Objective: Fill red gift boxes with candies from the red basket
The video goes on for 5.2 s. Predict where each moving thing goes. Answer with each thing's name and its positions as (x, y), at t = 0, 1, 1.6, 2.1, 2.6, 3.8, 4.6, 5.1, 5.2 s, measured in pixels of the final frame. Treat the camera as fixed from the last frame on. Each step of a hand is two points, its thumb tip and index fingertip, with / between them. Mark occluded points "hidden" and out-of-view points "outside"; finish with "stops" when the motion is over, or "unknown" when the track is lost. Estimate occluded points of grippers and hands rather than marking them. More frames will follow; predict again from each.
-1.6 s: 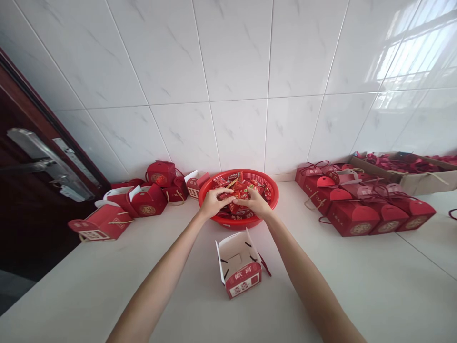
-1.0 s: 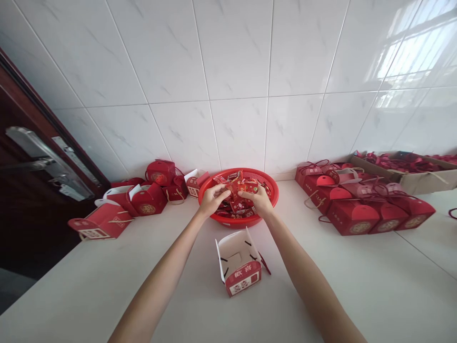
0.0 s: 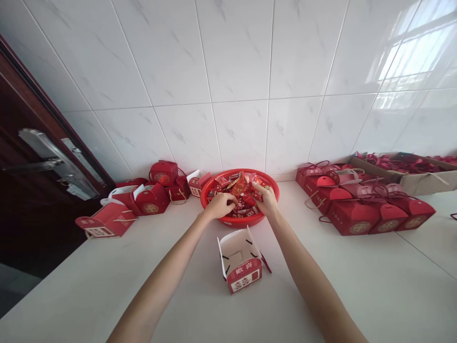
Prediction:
red gift box with red cord: (241, 263) (241, 263) (241, 263) (241, 263) (241, 263) (237, 257) (236, 262) (236, 256) (236, 255)
handful of red wrapped candies: (246, 189) (234, 244) (235, 259) (235, 259) hidden hidden hidden hidden hidden
left hand: (231, 204)/(239, 206) (228, 228)/(231, 227) outside unknown
right hand: (251, 182)/(252, 183) (232, 253)/(231, 243) (208, 246)/(204, 261) outside (209, 290)/(216, 291) unknown

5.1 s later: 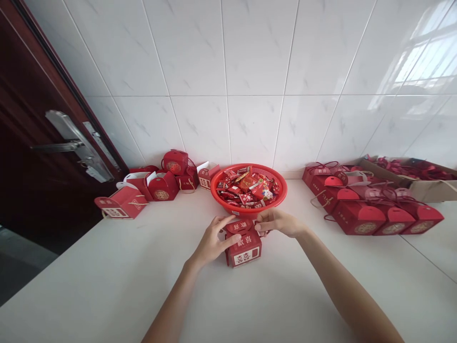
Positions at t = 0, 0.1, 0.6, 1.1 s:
left hand: (239, 234)/(236, 217) (240, 233)/(234, 215) (227, 236)/(230, 218) (216, 223)/(222, 214)
right hand: (254, 230)/(262, 230) (253, 230)/(257, 228) (246, 241)/(247, 234) (250, 236)/(255, 233)

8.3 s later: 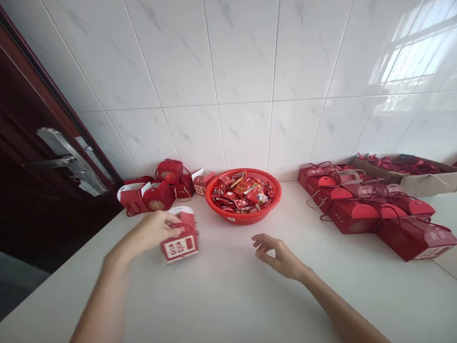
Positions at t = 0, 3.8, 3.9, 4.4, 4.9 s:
red gift box with gold cord: (179, 237) (251, 253) stops
handful of red and gold wrapped candies: hidden hidden hidden (238, 177) (255, 195)
left hand: (187, 232)/(183, 233) (241, 212)/(242, 210) (243, 194)/(244, 195) (235, 179)/(236, 175) (254, 200)/(259, 194)
right hand: (257, 252)/(251, 243) (274, 232)/(269, 234) (274, 232)/(269, 234) (275, 231)/(271, 232) (277, 227)/(271, 222)

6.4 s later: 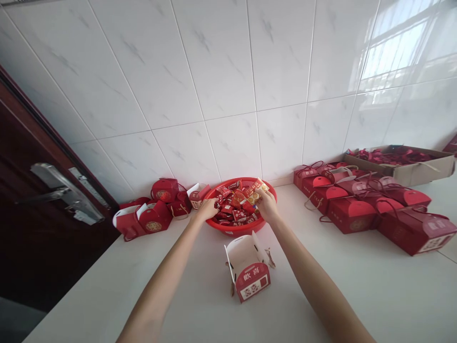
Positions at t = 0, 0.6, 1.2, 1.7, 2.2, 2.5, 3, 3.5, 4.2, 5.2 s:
handful of red and gold wrapped candies: (253, 194) (250, 194) (246, 196) stops
left hand: (219, 210)/(221, 203) (231, 197)/(229, 189) (241, 201)/(237, 197) (218, 199)/(220, 197) (228, 204)/(226, 196) (228, 197)/(227, 196) (233, 197)/(234, 190) (237, 197)/(237, 196) (240, 200)/(241, 199) (236, 214)/(237, 205)
right hand: (254, 189)/(256, 191) (250, 192)/(252, 190) (243, 196)/(244, 193) (243, 196)/(246, 190) (242, 198)/(245, 191) (242, 198)/(245, 191) (242, 198)/(244, 190) (241, 198)/(241, 193) (239, 198)/(239, 195) (247, 191)/(249, 190)

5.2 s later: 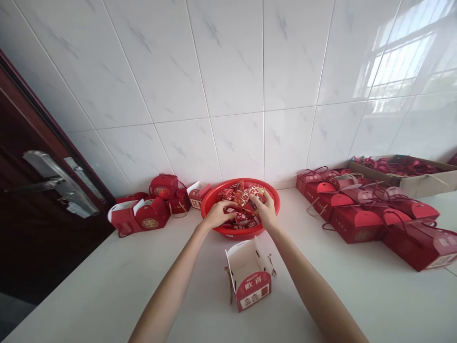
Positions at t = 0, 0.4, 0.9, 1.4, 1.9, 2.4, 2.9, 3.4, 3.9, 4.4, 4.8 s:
red gift box with gold cord: (249, 276) (249, 276) (249, 276) (249, 276) (249, 276) (249, 276) (249, 276) (249, 276) (249, 276) (242, 268) (241, 268)
handful of red and gold wrapped candies: (248, 197) (249, 197) (249, 197) (248, 197) (248, 197) (247, 198) (246, 196) (249, 195) (248, 223) (241, 225) (235, 227)
left hand: (237, 215)/(238, 207) (239, 219)/(241, 215) (217, 201)/(222, 196) (233, 213)/(235, 211) (231, 214)/(233, 211) (232, 216)/(235, 212) (237, 219)/(240, 215) (242, 211)/(245, 214) (235, 256)/(240, 253) (223, 246)/(232, 232) (223, 245)/(229, 233)
right hand: (251, 193)/(252, 192) (250, 194)/(252, 193) (250, 194)/(252, 193) (250, 194)/(252, 193) (249, 195)/(251, 194) (249, 196)/(251, 194) (247, 194)/(249, 193) (252, 193)/(249, 188) (246, 229)/(249, 215) (230, 238)/(243, 232) (230, 233)/(239, 234)

